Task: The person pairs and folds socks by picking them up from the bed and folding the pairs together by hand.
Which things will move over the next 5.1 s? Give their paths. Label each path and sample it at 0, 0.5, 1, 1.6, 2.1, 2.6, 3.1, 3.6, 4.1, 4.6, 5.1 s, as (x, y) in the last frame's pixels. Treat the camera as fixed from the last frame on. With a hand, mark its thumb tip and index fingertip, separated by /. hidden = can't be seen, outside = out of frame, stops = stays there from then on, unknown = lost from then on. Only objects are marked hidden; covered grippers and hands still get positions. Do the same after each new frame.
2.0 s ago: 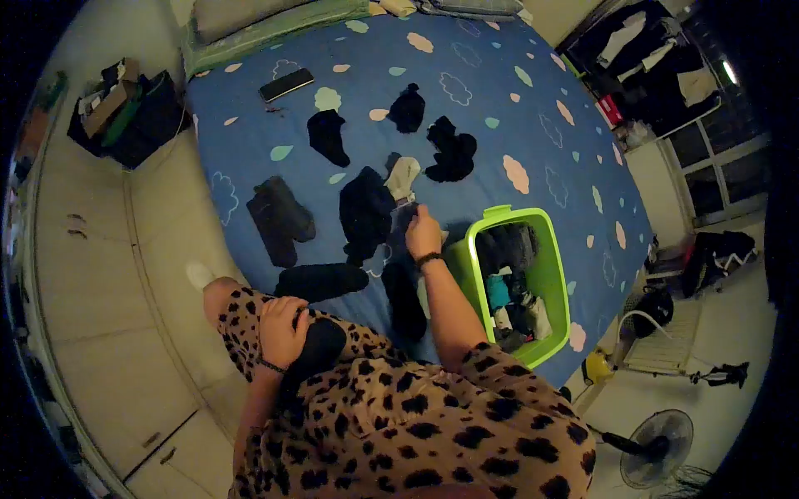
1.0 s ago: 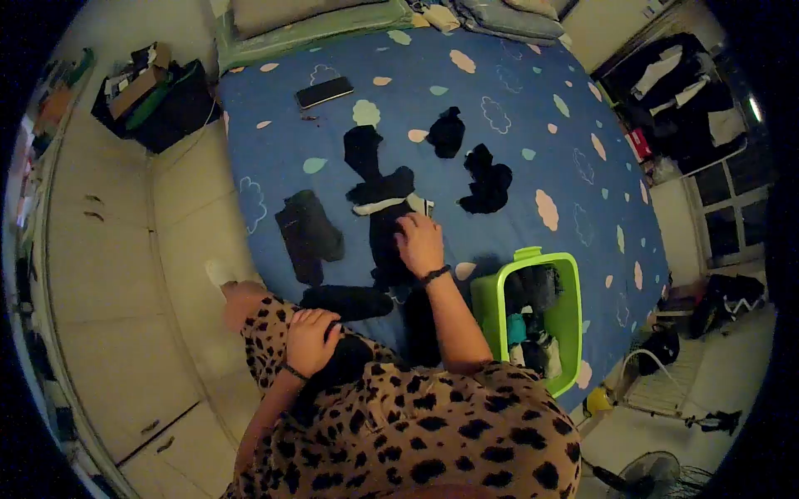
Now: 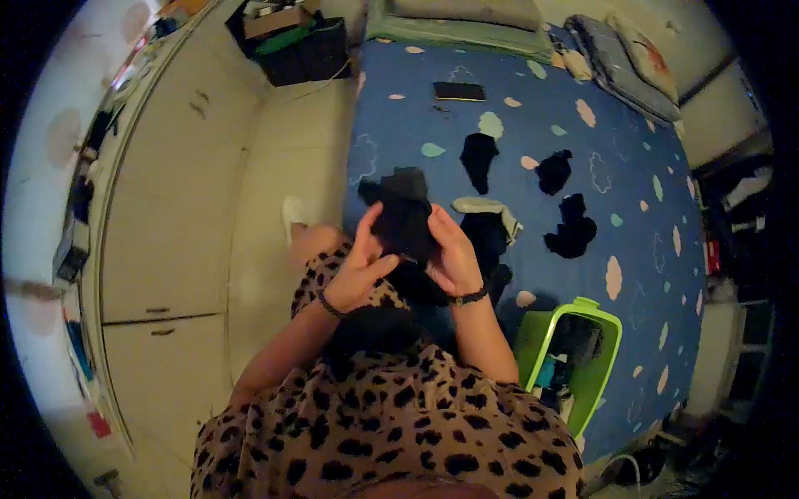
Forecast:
black ribbed sock: (399, 222) (357, 272) (337, 261) (346, 263) (330, 271) (327, 278) (339, 279) (335, 277) (333, 276) (329, 275) (300, 271)
small black sock: (571, 238) (571, 238) (571, 238) (571, 238) (571, 238) (573, 236) (555, 236) (534, 235) (511, 235) (526, 248) (398, 261)
black ankle sock: (572, 208) (572, 208) (572, 208) (572, 208) (572, 208) (572, 208) (569, 210) (508, 162) (515, 186) stops
left hand: (396, 253)/(392, 213) (305, 259)/(316, 258) (292, 270)/(295, 265) (340, 288)/(348, 264) (334, 302)/(346, 275) (337, 301)/(348, 279) (352, 291)/(358, 271) (350, 288)/(358, 268) (349, 286)/(355, 266) (350, 293)/(356, 272) (379, 288)/(385, 254)
right hand: (426, 220)/(416, 203) (393, 270)/(385, 271) (367, 255)/(364, 257) (367, 246)/(364, 248) (424, 238)/(420, 239) (553, 242)/(562, 241) (570, 211)/(588, 212) (532, 176)/(531, 173) (515, 222)/(520, 222) (549, 238)/(536, 234) (393, 313)/(398, 277)

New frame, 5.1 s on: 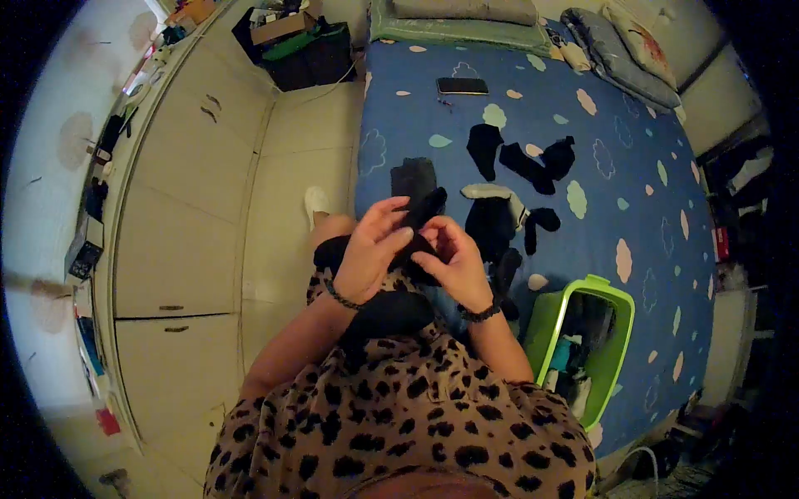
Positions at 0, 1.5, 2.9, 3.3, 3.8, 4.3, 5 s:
small black sock: (422, 222) (438, 125) stops
black sock: (539, 225) (474, 193) (428, 216) (423, 221) (384, 252) stops
left hand: (405, 229)/(410, 204) (447, 181)/(461, 177) (422, 194)/(429, 189) (383, 203)/(400, 204) (360, 213)/(375, 225) (343, 226)/(376, 232) (348, 234)/(377, 230)
right hand: (418, 259)/(422, 227) (481, 187)/(479, 187) (445, 196)/(445, 180) (443, 196)/(440, 186) (401, 275)/(388, 265) (409, 234)/(389, 230) (396, 248)/(392, 232)

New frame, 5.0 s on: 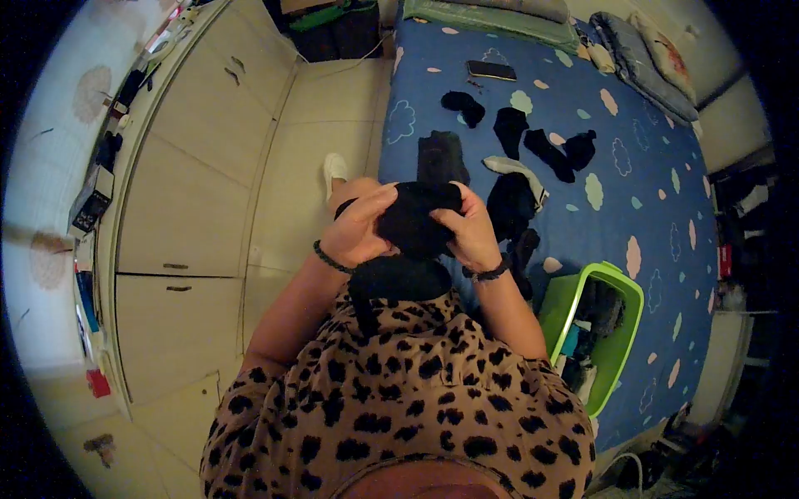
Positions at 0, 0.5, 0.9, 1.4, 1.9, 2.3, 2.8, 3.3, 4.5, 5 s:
black sock: (416, 218) (421, 228) (421, 231) (376, 212) (370, 216) (369, 217) (370, 223) (367, 222) (315, 207) (293, 233)
left hand: (391, 190)/(420, 190) (404, 208)/(430, 218) (394, 196)/(429, 202) (393, 177)/(393, 186) (365, 188)/(379, 195) (370, 188)/(382, 201) (392, 203)/(397, 203) (393, 207)/(391, 208) (313, 183)/(325, 199) (289, 201)/(311, 220)
right hand: (431, 213)/(429, 197) (427, 223)/(416, 209) (442, 209)/(423, 203) (381, 283)/(367, 258) (377, 290)/(361, 271) (396, 248)/(396, 240) (386, 211)/(389, 198) (382, 229)/(384, 214) (379, 247)/(390, 255) (336, 180)/(327, 164)

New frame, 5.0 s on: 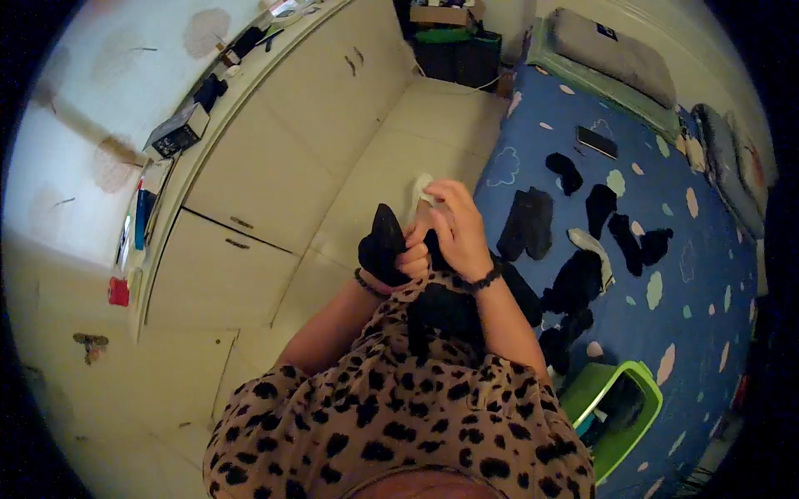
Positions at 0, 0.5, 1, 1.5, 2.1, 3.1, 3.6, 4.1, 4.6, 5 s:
black sock: (383, 246) (383, 249) (391, 251) (385, 248) (345, 231) (411, 226) (416, 234) (426, 227) (424, 253) (432, 254)
left hand: (390, 215)/(405, 240) (385, 229)/(406, 234) (409, 236)/(422, 248) (401, 234)/(407, 241) (334, 205)/(343, 224) (416, 212)/(434, 196) (452, 250)/(455, 220) (428, 276)/(434, 250) (446, 279)/(464, 243) (465, 283)/(489, 246)
right hand: (439, 211)/(436, 193) (395, 259)/(403, 244) (401, 252)/(411, 248) (402, 259)/(416, 265) (414, 258)/(411, 231) (431, 283)/(428, 268) (421, 297)/(421, 282) (395, 344)/(371, 298) (450, 259)/(445, 226) (496, 239)/(482, 231)

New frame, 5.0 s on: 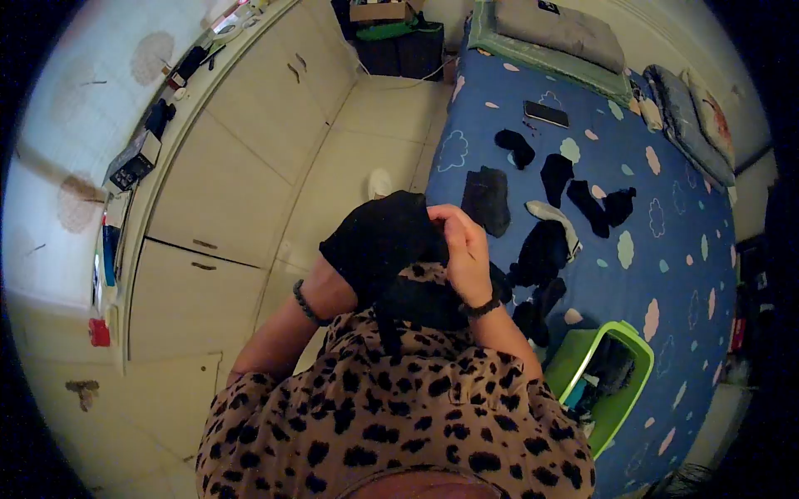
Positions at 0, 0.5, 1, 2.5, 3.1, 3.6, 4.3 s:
black sock: (377, 242) (382, 251) (369, 243) (325, 241) (332, 220) (290, 209) (322, 247)
left hand: (414, 266)/(432, 225) (426, 261)/(445, 236) (425, 246)/(427, 241) (369, 234)/(377, 212) (322, 230)/(340, 203) (325, 175)/(321, 146) (372, 217)/(370, 193)
right hand: (442, 219)/(427, 213) (436, 217)/(437, 225) (455, 217)/(451, 229) (383, 207)/(387, 200) (344, 267)/(344, 246) (349, 318)/(346, 306) (357, 235)/(349, 214)

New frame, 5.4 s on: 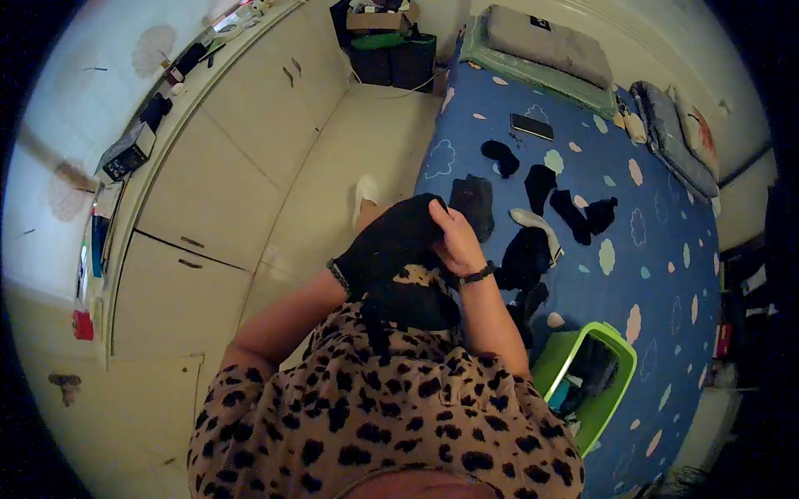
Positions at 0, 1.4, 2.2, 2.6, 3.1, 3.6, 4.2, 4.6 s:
black sock: (390, 242) (357, 238) (337, 247) (308, 241) (369, 277) (361, 287) (356, 303) (351, 326)
left hand: (420, 237)/(436, 216) (400, 238)/(405, 214) (365, 239)/(376, 213) (341, 224)/(340, 195) (361, 240)/(363, 214) (344, 235)/(345, 212) (342, 253)/(341, 229) (331, 273)/(325, 243)
right hand: (431, 203)/(415, 210) (393, 210)/(411, 180) (396, 216)/(399, 204) (398, 214)/(400, 192) (369, 241)/(376, 237) (340, 226)/(336, 216) (410, 182)/(414, 171) (336, 183)/(328, 188)

